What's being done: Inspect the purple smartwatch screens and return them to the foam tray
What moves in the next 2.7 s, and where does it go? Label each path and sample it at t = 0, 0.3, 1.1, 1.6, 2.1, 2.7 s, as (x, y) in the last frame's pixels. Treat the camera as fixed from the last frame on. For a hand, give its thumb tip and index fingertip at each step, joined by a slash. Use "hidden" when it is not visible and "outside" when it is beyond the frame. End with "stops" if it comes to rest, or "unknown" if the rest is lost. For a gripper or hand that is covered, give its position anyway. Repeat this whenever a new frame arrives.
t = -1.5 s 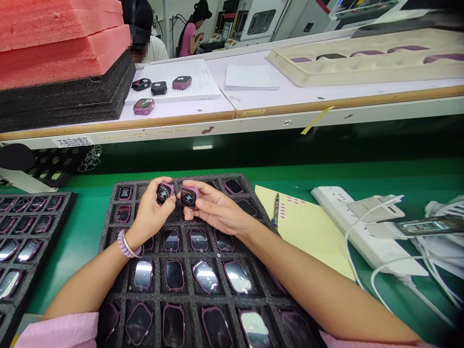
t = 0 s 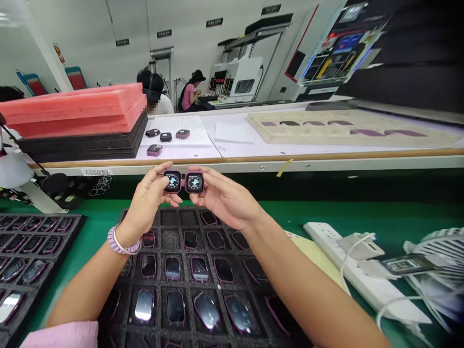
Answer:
left hand: (172, 179)/(172, 165) (174, 179)/(175, 163) (179, 186)/(178, 168) (177, 188)/(178, 169) (176, 182)/(180, 171) (180, 185)/(180, 172)
right hand: (197, 177)/(189, 172) (193, 178)/(190, 167) (192, 189)/(189, 172) (193, 190)/(189, 172) (195, 179)/(192, 173) (192, 188)/(191, 173)

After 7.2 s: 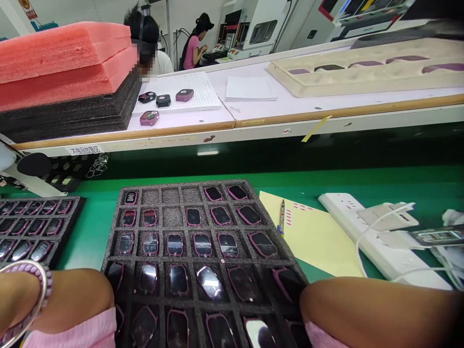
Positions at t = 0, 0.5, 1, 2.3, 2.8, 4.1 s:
purple smartwatch: hidden hidden (109, 180) (160, 152) (157, 156) hidden
purple smartwatch: hidden hidden (189, 150) (199, 150) (200, 150) (203, 148)

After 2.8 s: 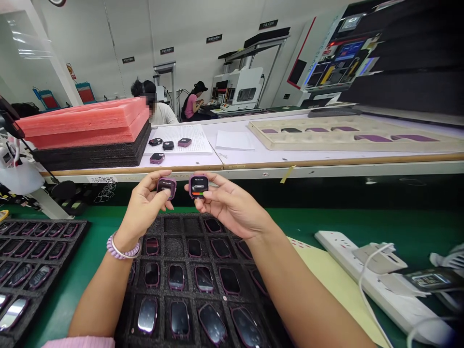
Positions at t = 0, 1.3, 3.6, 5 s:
purple smartwatch: (166, 189) (232, 332) hidden hidden
purple smartwatch: (199, 187) (201, 185) (201, 183) (207, 175)
right hand: (200, 195)/(196, 178) (201, 194)/(198, 176) (205, 178)/(198, 168) (211, 167)/(210, 166)

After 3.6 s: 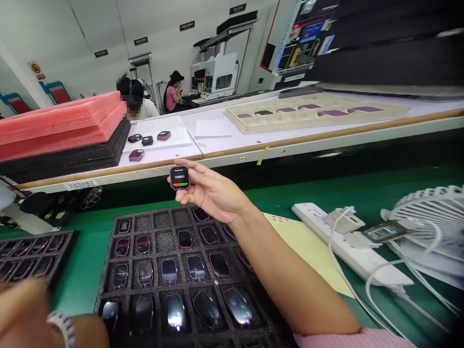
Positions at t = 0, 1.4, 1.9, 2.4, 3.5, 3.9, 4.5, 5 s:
purple smartwatch: hidden hidden (154, 190) (154, 184) (155, 183) (145, 161) (130, 132) (140, 166)
purple smartwatch: (179, 177) (186, 168) (175, 181) (176, 181) (179, 180) (174, 155) (167, 124) (171, 160)
right hand: (182, 171)/(174, 162) (189, 159)/(187, 159) (176, 187)/(172, 172) (176, 193)/(172, 171) (175, 189)/(173, 171) (173, 140)/(168, 141) (168, 140)/(162, 108) (173, 171)/(165, 142)

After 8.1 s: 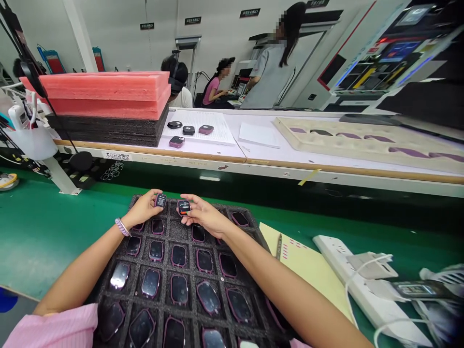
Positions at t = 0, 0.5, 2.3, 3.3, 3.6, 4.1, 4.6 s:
purple smartwatch: (239, 218) (239, 218) (262, 159) (234, 165) (238, 163) (240, 163) (253, 160)
right hand: (183, 213)/(179, 198) (179, 210)/(176, 200) (230, 171)/(217, 149) (228, 169)/(215, 155) (231, 169)/(220, 154) (231, 170)/(221, 154) (239, 171)/(226, 154)

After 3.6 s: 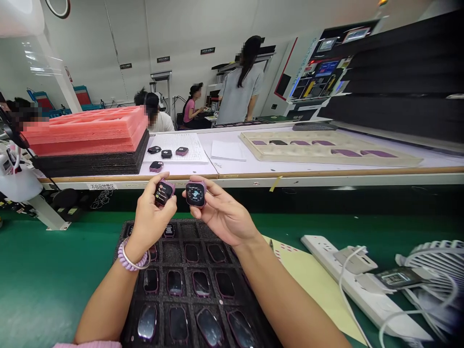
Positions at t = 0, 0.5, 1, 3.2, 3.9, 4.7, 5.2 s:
purple smartwatch: (163, 192) (164, 192) (158, 192) hidden (174, 192) (180, 195) (179, 196)

